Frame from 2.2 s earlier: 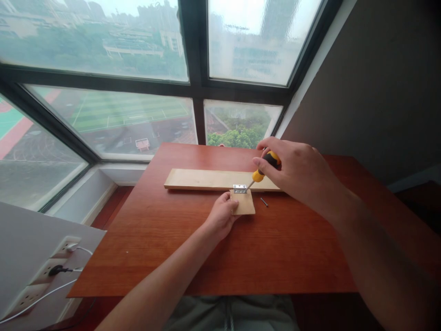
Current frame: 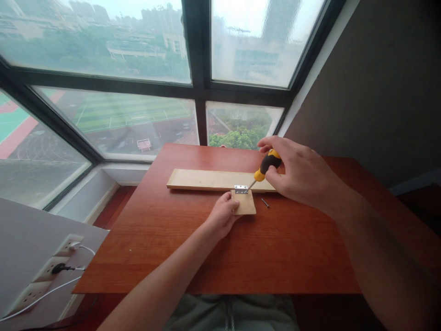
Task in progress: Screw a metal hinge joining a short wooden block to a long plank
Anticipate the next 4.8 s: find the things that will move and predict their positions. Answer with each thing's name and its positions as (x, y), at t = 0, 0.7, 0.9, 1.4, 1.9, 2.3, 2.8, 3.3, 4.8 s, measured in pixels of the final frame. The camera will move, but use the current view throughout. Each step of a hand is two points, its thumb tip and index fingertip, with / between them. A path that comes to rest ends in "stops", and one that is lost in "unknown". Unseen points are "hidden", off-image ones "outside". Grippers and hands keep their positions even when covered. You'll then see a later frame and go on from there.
right hand: (270, 166)/(258, 149) (269, 159)/(263, 148) (267, 165)/(261, 146) (265, 162)/(261, 151) (266, 158)/(264, 154) (266, 157)/(264, 151) (269, 158)/(263, 148) (270, 161)/(261, 146) (264, 157)/(265, 143)

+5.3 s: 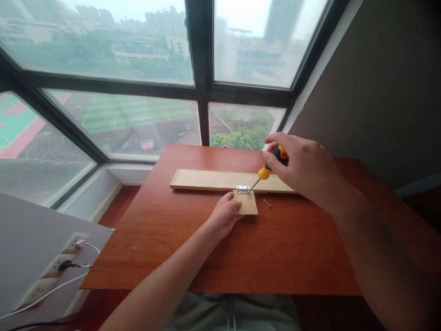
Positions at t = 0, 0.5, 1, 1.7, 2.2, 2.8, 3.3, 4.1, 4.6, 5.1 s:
yellow and black screwdriver: (269, 166) (268, 166) (268, 165) (268, 165) (268, 164) (267, 164) (267, 162) (269, 164) (269, 163) (276, 156)
right hand: (270, 155)/(266, 144) (271, 157)/(266, 145) (274, 161)/(266, 143) (266, 153)/(268, 148) (268, 153)/(267, 144) (274, 159)/(265, 139) (272, 158)/(268, 141) (271, 155)/(270, 131) (268, 152)/(268, 136) (285, 151)/(276, 125)

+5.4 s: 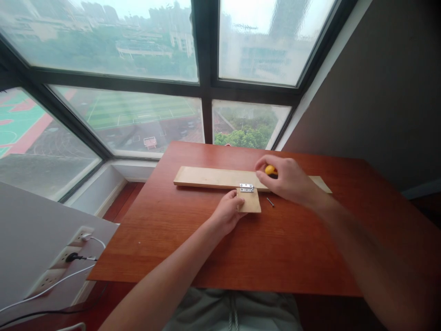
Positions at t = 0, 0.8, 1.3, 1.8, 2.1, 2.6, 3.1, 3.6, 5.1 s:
yellow and black screwdriver: (271, 171) (259, 186) (263, 182) (285, 195) (281, 199) (278, 200) (315, 195) (300, 193) (279, 161)
short wooden block: (249, 200) (249, 201) (248, 201) (249, 202) (249, 201) (248, 201) (247, 203) (244, 207) (235, 207)
metal screw: (253, 188) (253, 188) (255, 185) (275, 198) (272, 201) (270, 204) (274, 201) stops
left hand: (247, 203)/(247, 192) (247, 204)/(246, 193) (247, 204)/(247, 193) (247, 205)/(247, 193) (247, 205)/(247, 193) (247, 204)/(247, 193) (246, 204)/(247, 195) (247, 207)/(248, 199) (230, 190)/(229, 173)
right hand: (261, 174)/(259, 170) (257, 187)/(256, 189) (260, 184)/(257, 184) (280, 197)/(278, 198) (276, 201)/(278, 201) (275, 202)/(274, 200) (302, 171)/(296, 157) (293, 166)/(288, 159) (287, 138)/(284, 143)

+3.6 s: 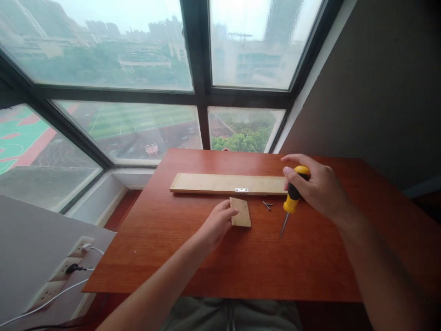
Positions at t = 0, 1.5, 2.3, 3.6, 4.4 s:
yellow and black screwdriver: (293, 196) (270, 165) (258, 161) (253, 161) (252, 161)
left hand: (242, 212)/(244, 204) (227, 195)/(226, 178) (233, 194)/(230, 178) stops
right hand: (285, 170)/(281, 162) (276, 142)/(274, 147) (256, 141)/(259, 145) (250, 146)/(253, 144) (247, 147)/(251, 146)

